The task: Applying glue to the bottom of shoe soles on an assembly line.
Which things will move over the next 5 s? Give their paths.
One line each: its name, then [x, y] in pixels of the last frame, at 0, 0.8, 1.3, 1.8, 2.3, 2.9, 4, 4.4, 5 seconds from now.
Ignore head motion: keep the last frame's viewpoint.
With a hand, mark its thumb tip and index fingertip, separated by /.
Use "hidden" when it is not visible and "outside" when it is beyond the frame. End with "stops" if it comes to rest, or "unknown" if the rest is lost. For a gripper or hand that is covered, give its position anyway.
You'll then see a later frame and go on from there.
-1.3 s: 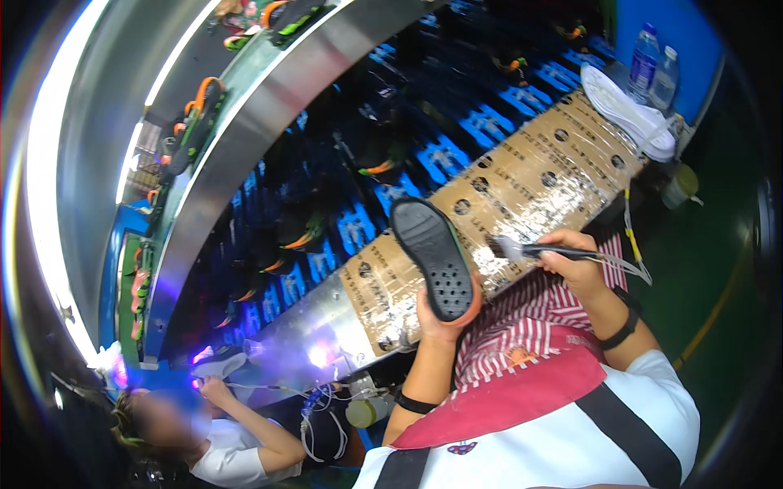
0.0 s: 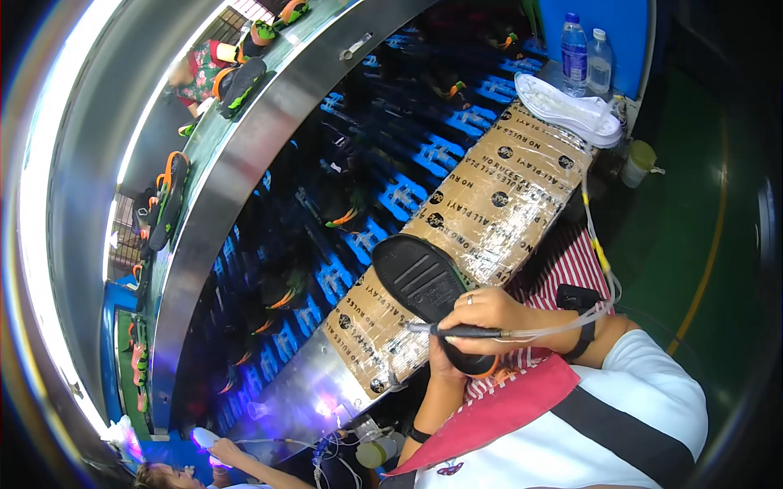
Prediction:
black shoe sole with orange and green trim: [433, 297] [418, 300] [419, 304] [409, 303] [397, 309] [371, 318] [389, 303] [439, 295] [460, 316]
black-handled glue brush with feed tube: [456, 331] [455, 326] [462, 329] [462, 350] [457, 368] [464, 347] [466, 360] [469, 358] [472, 370]
left hand: [427, 324]/[456, 309] [413, 328]/[438, 310] [416, 336]/[443, 315] [407, 334]/[443, 310] [398, 337]/[428, 305] [376, 341]/[401, 306] [376, 339]/[392, 312] [407, 320]/[427, 308] [429, 323]/[445, 316]
right hand: [457, 337]/[450, 322] [458, 336]/[449, 320] [463, 337]/[456, 323] [464, 358]/[455, 344] [460, 374]/[451, 364] [462, 361]/[452, 349] [471, 375]/[457, 367] [472, 373]/[458, 364] [478, 376]/[462, 371]

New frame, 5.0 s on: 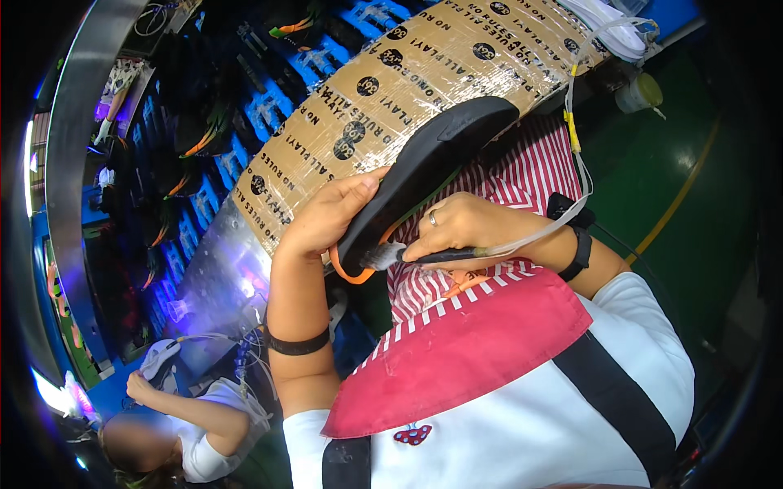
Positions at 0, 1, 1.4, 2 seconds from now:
black shoe sole with orange and green trim: [416, 177] [341, 186] [371, 182] [381, 184]
black-handled glue brush with feed tube: [428, 256] [446, 161] [434, 144] [391, 154]
left hand: [373, 181]/[394, 176] [299, 221]/[342, 180] [338, 219]/[388, 181] [346, 225]/[384, 188]
right hand: [434, 266]/[414, 256] [446, 173]/[435, 154] [419, 148]/[415, 141] [383, 163]/[387, 144]

